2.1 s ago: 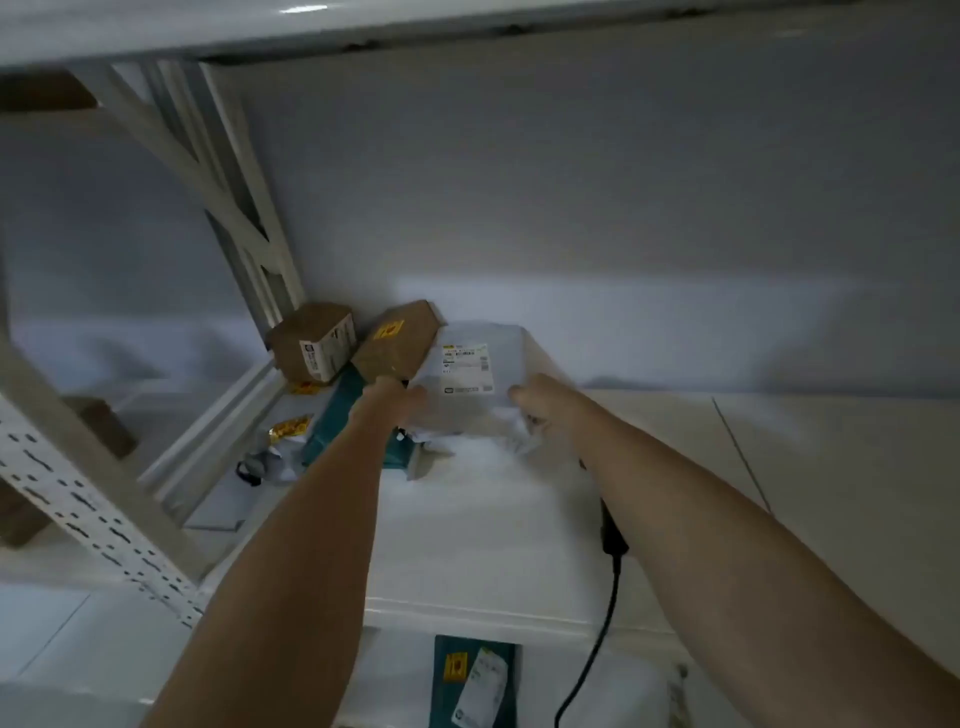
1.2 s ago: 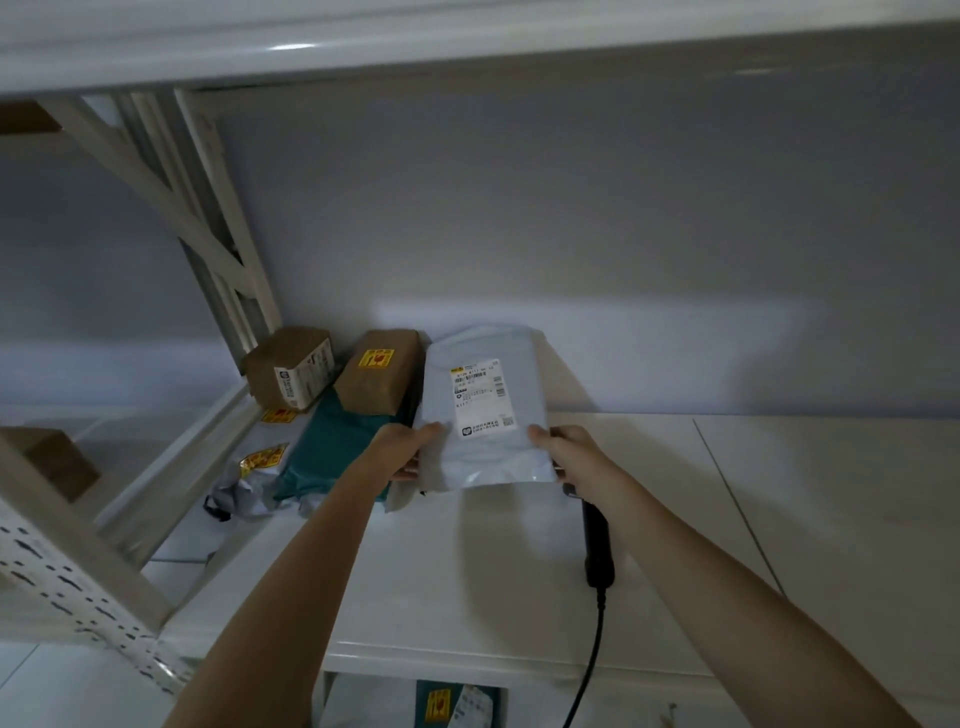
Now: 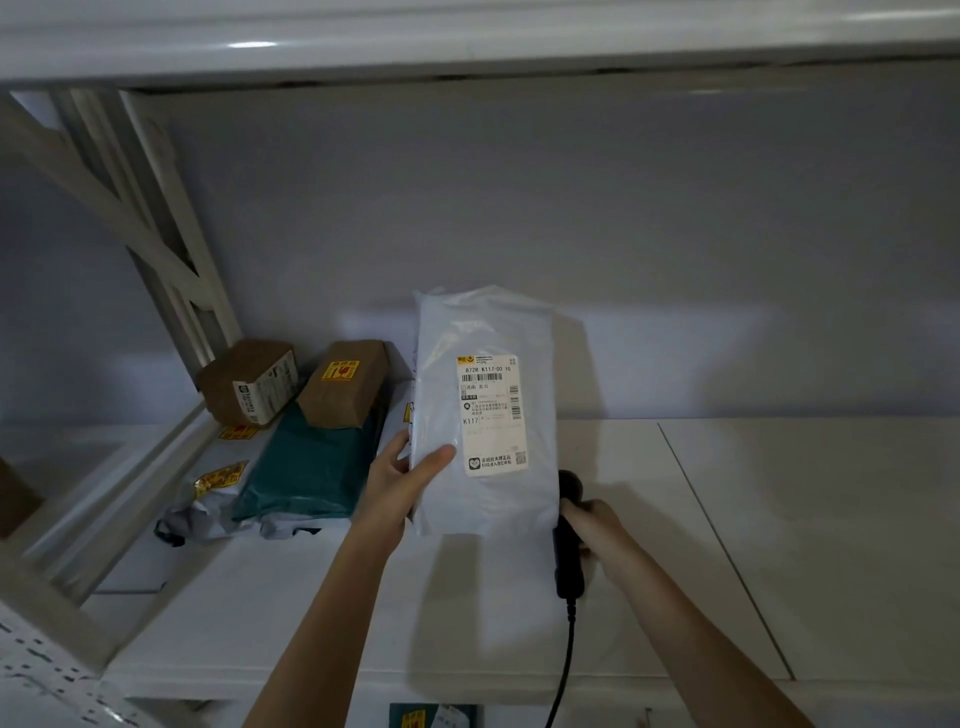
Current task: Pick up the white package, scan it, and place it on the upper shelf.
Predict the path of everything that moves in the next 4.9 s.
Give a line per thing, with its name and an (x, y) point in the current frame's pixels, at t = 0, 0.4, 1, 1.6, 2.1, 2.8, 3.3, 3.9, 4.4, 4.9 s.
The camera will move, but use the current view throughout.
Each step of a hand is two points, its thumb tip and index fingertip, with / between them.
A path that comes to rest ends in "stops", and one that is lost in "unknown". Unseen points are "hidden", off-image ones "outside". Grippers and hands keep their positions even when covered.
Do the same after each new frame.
large white mailer package: (485, 411) (475, 401) (499, 413) (480, 426) (457, 439) (458, 433) (386, 539) hidden hidden outside
black corded barcode scanner: (569, 530) (610, 523) (587, 451) (606, 490) (585, 525) stops
left hand: (454, 454)/(433, 425) (448, 447)/(426, 420) (486, 459)/(465, 432) (458, 462)/(434, 439) (434, 464)/(425, 454) (392, 462)/(406, 453) outside/(141, 610) unknown
right hand: (548, 503)/(554, 521) (586, 510)/(592, 516) (554, 456)/(564, 467) (579, 463)/(591, 474) (559, 502)/(563, 522) (543, 479)/(528, 420) outside/(456, 688) unknown

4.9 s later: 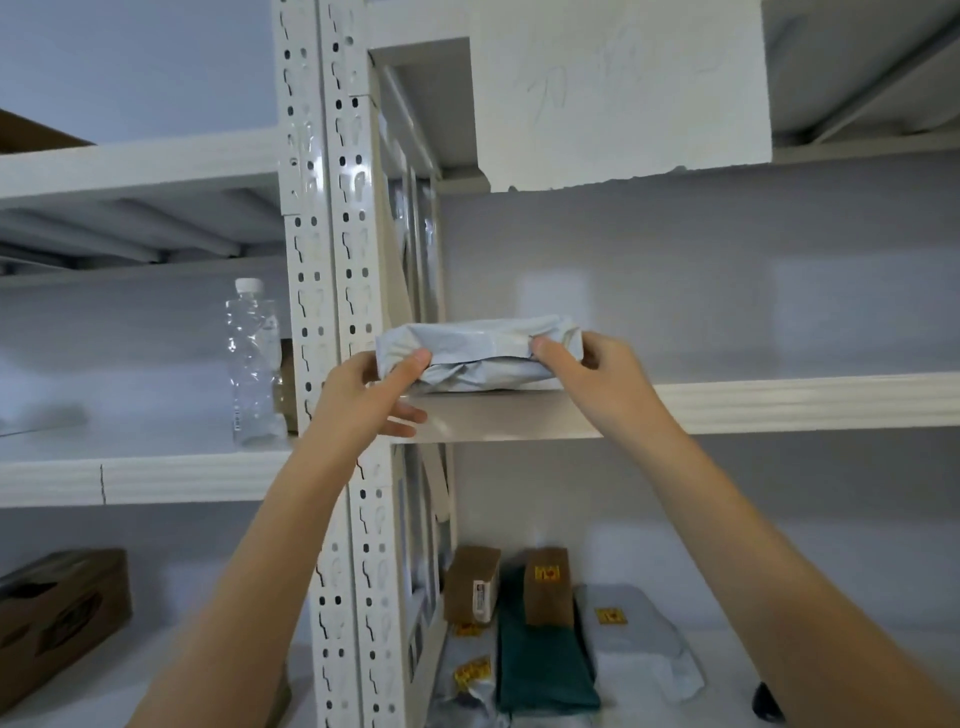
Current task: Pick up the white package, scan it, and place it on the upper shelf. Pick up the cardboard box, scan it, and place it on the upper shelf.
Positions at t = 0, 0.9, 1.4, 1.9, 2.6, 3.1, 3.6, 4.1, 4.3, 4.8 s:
large white mailer package: (480, 354) (446, 371) stops
small cardboard box with yellow stickers: (547, 585) (547, 585) (547, 585) (551, 577) (639, 579) (676, 602) (689, 611) (673, 609) (662, 609) (661, 608)
black corded barcode scanner: (766, 702) (766, 702) (766, 702) (766, 702) (766, 702) (766, 702) outside (759, 608) (736, 608) (739, 607)
left hand: (424, 348)/(414, 358) (476, 459)/(470, 463) (572, 626)/(545, 605) (574, 601)/(534, 573) (600, 586)/(604, 599) (671, 611)/(661, 595) (686, 620)/(671, 607) (676, 623)/(662, 614) (673, 625)/(652, 614) (672, 624)/(650, 613)
right hand: (536, 337)/(566, 373) (623, 434)/(615, 429) (612, 629)/(619, 622) (578, 598)/(568, 609) (644, 570)/(630, 576) (731, 594)/(727, 600) (782, 722)/outside (736, 611)/(748, 623) (712, 604)/(730, 624) (714, 606)/(730, 623)

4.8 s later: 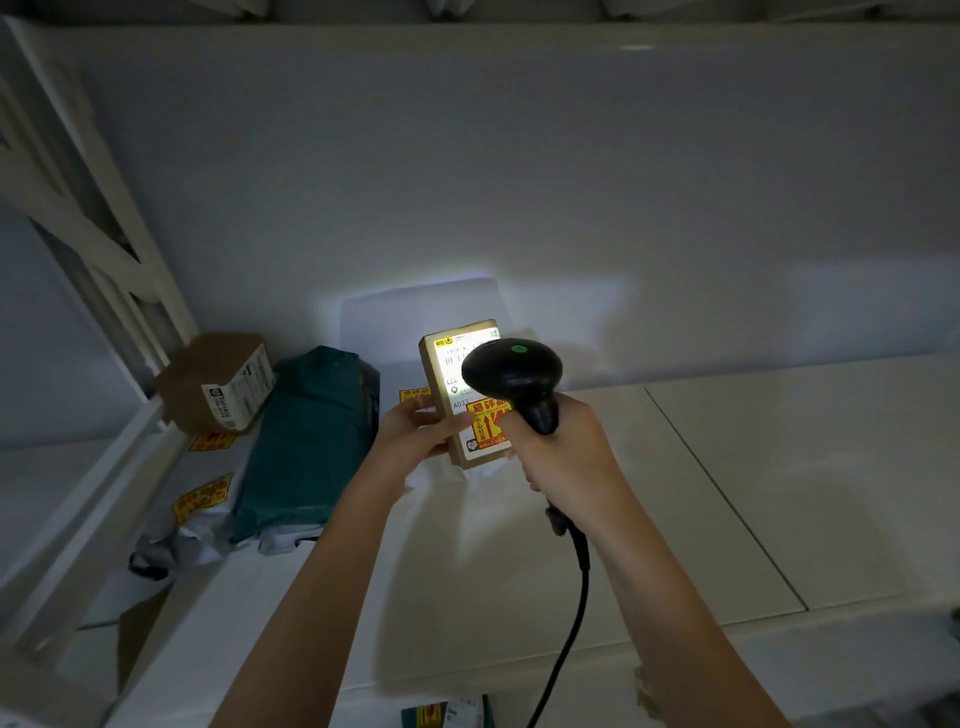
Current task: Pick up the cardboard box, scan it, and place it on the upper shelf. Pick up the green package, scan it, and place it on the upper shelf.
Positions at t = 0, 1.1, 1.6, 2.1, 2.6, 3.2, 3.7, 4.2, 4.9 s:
small cardboard box with yellow stickers: (465, 393) (481, 432) (462, 463) hidden hidden hidden hidden hidden hidden
black corded barcode scanner: (534, 416) (572, 485) stops
left hand: (465, 418)/(448, 402) (455, 437)/(441, 441) (421, 446)/(424, 463) unknown
right hand: (502, 414)/(519, 435) (551, 465)/(560, 482) (496, 526)/(504, 445) unknown

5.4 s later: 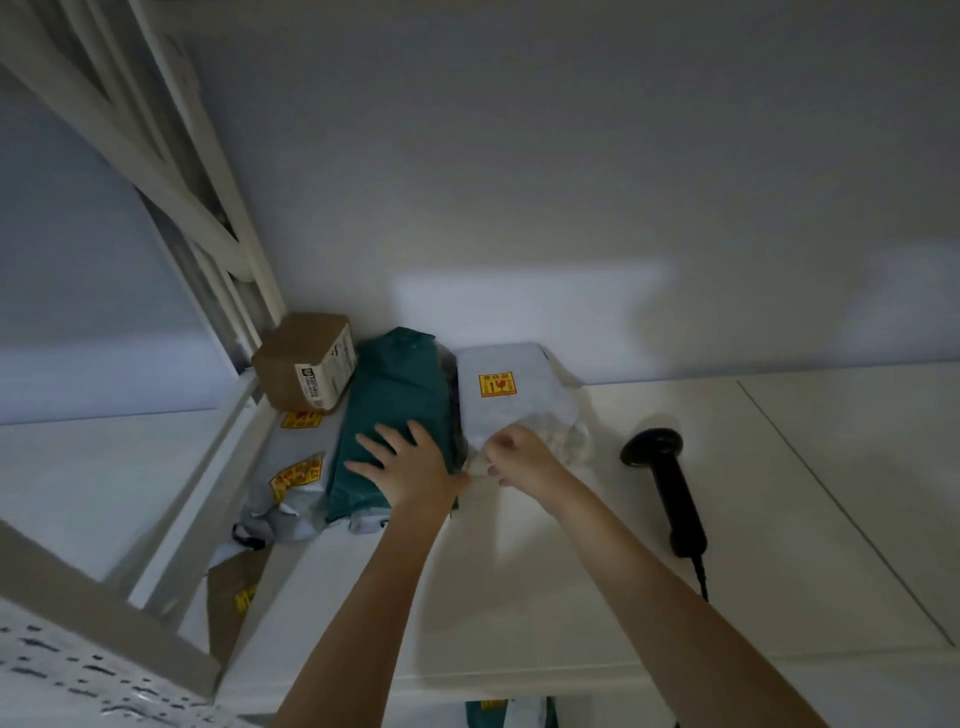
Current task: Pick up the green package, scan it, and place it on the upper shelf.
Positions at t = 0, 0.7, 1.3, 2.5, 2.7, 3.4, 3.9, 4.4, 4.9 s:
green mailer package: (394, 420) (394, 401) (409, 361) (524, 363) (537, 396) (544, 396) stops
black corded barcode scanner: (669, 485) (669, 485) (669, 485) (669, 485) (669, 485) (669, 483) (688, 419) (614, 426) (619, 431)
left hand: (467, 464)/(406, 418) (423, 445)/(391, 395) (395, 374)/(356, 349) (499, 367)/(473, 363) (513, 395)/(489, 403) (526, 408)/(498, 390) (536, 403)/(501, 381) (541, 402)/(507, 378) (541, 406)/(509, 382)
right hand: (488, 448)/(494, 455) (434, 424)/(419, 437) (457, 402)/(442, 415) (599, 393)/(624, 363) (571, 405)/(577, 376) (650, 497)/(661, 513) (649, 430)/(657, 424) (580, 433)/(599, 436) (585, 442)/(600, 445)

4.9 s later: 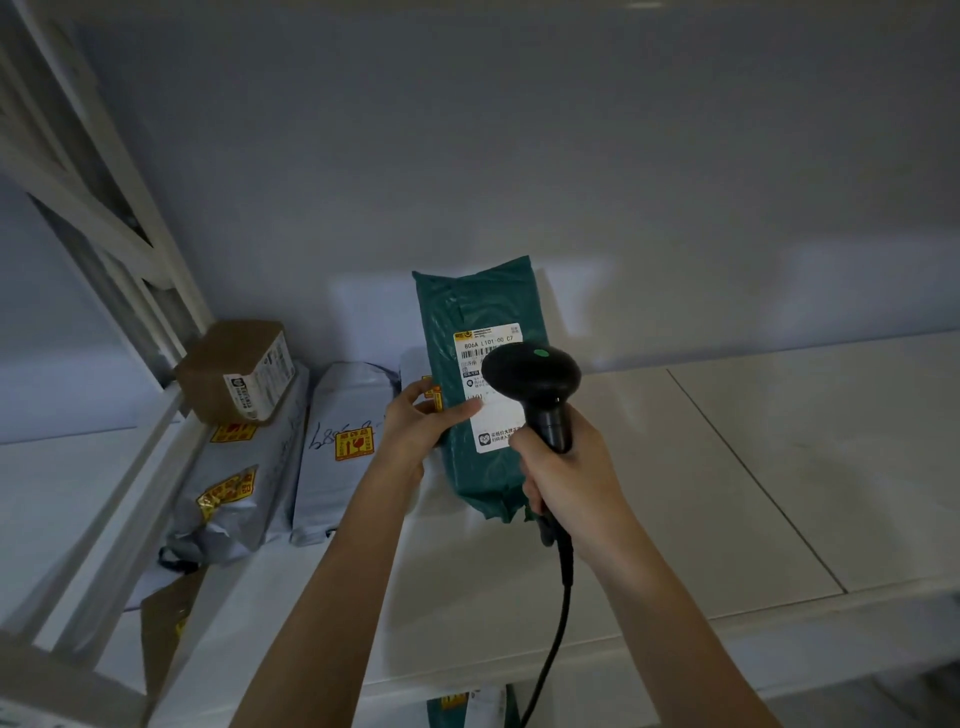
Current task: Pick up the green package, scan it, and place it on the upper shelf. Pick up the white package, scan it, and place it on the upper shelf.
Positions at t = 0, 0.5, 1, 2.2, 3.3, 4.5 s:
green mailer package: (482, 387) (466, 403) (491, 432) (901, 593) outside outside
black corded barcode scanner: (546, 423) (602, 441) (589, 468) hidden (600, 487) (600, 487)
left hand: (478, 404)/(448, 382) (452, 410)/(425, 398) (459, 415)/(431, 411) unknown
right hand: (515, 436)/(528, 439) (577, 421)/(591, 435) (571, 455)/(596, 466) unknown

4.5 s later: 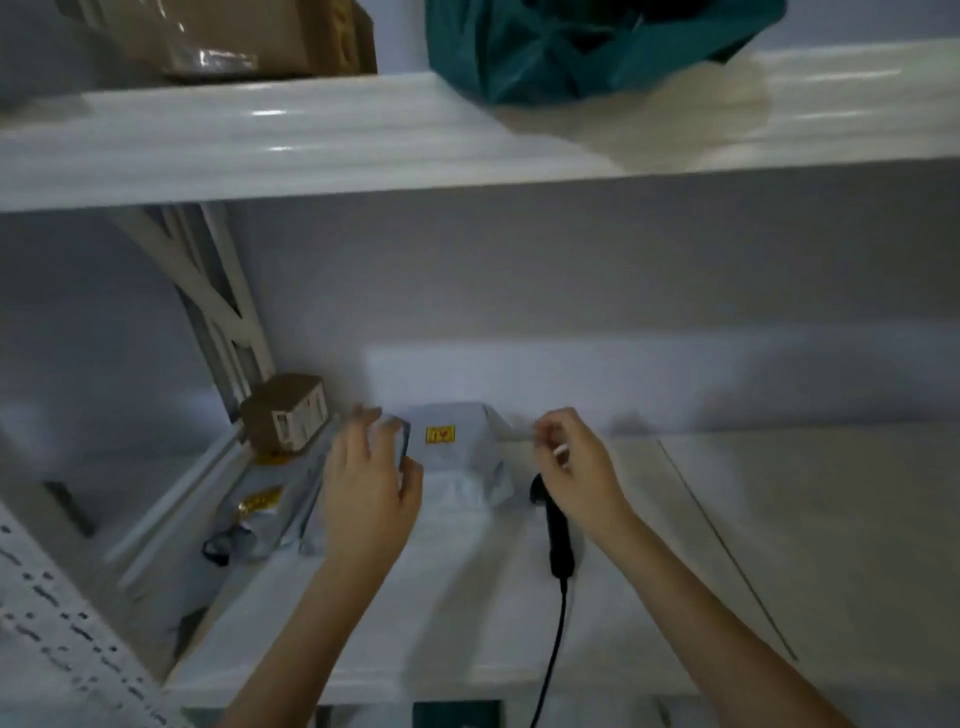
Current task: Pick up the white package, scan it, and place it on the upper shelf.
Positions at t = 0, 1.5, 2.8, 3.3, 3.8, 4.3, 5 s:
white mailer package with yellow sticker: (454, 453) (430, 436) (488, 455) (493, 461) (485, 468) (493, 471) (486, 476)
black corded barcode scanner: (557, 527) (557, 527) (557, 527) (553, 532) (586, 486) (515, 458) (532, 461)
left hand: (402, 462)/(393, 436) (485, 397)/(430, 366) (459, 462)/(455, 449) (460, 468)/(456, 456) (464, 474)/(457, 462) (492, 475)/(482, 471) (484, 483)/(474, 473)
right hand: (539, 440)/(537, 433) (439, 461)/(472, 439) (499, 452)/(502, 445) (543, 517)/(556, 526) (569, 483)/(572, 485) (494, 470)/(502, 478) (510, 468)/(520, 473)

